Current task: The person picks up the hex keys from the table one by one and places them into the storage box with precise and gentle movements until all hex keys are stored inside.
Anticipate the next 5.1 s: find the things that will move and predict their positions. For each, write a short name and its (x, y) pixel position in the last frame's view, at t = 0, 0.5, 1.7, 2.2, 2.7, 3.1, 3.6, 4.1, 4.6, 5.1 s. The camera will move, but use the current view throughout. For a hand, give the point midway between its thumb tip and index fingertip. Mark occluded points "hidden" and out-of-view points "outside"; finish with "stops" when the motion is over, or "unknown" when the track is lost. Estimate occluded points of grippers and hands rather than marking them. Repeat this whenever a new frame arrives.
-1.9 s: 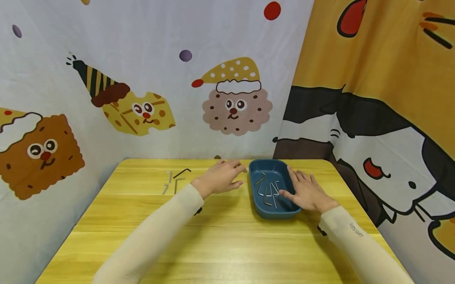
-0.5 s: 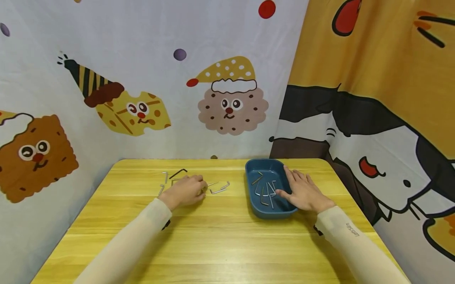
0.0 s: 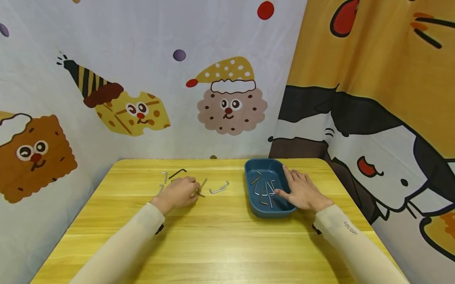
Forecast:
bronze hex key: (203, 186) (202, 194) hidden hidden hidden (202, 196) (201, 197) (204, 194) (213, 190) (224, 184)
left hand: (199, 196) (205, 191) (204, 192) (204, 192) (202, 193) (201, 195) (200, 195) (205, 192) (215, 188) (227, 184)

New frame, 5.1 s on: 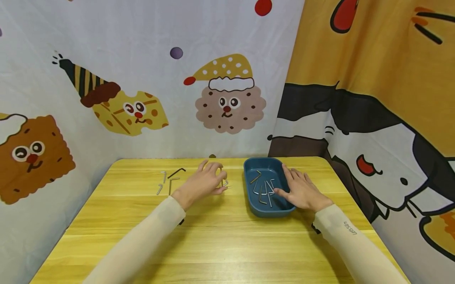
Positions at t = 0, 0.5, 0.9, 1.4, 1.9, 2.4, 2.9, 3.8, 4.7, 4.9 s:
bronze hex key: (223, 184) (235, 182) (246, 181) (257, 182) (266, 181) (270, 183) (268, 187) (263, 184) stops
left hand: (225, 184) (238, 181) (247, 180) (258, 181) (265, 180) (272, 180) (271, 180) (244, 177) (199, 178) (190, 178)

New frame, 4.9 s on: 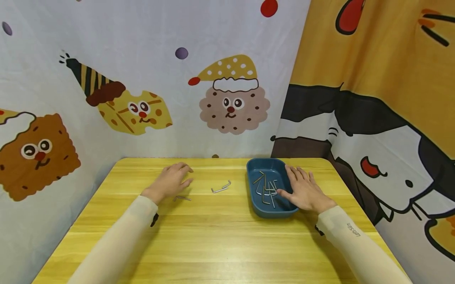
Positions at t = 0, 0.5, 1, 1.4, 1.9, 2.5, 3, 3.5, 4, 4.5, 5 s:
left hand: (193, 177) (176, 176) (171, 177) (171, 177) (171, 178) (170, 179) (169, 179) (170, 177) (177, 176) (187, 177) (198, 179)

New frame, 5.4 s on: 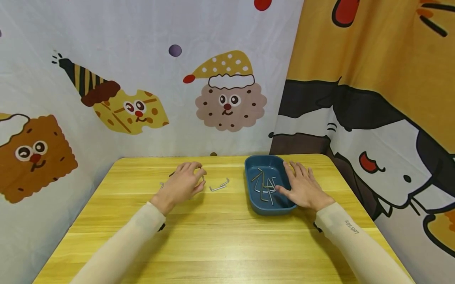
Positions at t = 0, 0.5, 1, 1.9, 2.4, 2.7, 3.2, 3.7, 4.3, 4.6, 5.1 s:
silver hex key: (203, 178) (216, 179) (226, 179) hidden hidden hidden hidden hidden (269, 171) stops
left hand: (206, 179) (218, 180) (229, 180) (257, 179) (268, 176) (274, 174) (281, 169) (278, 169) (265, 170) (253, 171) (230, 175)

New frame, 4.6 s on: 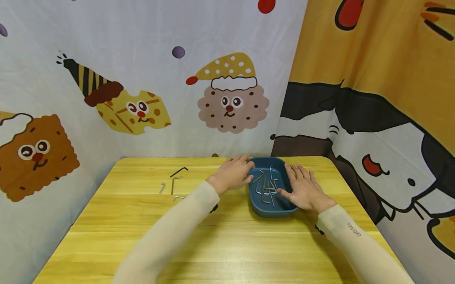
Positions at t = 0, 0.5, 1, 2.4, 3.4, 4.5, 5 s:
left hand: (255, 173) (232, 177) (208, 178) (176, 186) (178, 189) stops

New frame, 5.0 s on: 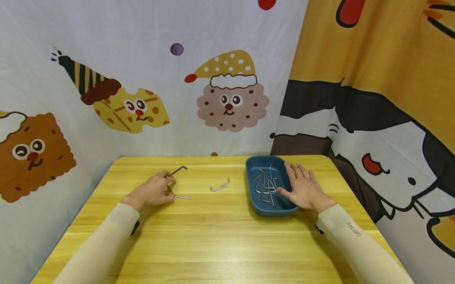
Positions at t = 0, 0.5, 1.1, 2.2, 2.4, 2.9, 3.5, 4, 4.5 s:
bronze hex key: (171, 189) (175, 187) (188, 185) (215, 185) (221, 184) (232, 183) (248, 182) (256, 183) (257, 188)
left hand: (176, 190) (179, 184) (192, 184) (217, 186) (224, 185) (235, 184) (251, 183) (260, 184) (264, 190)

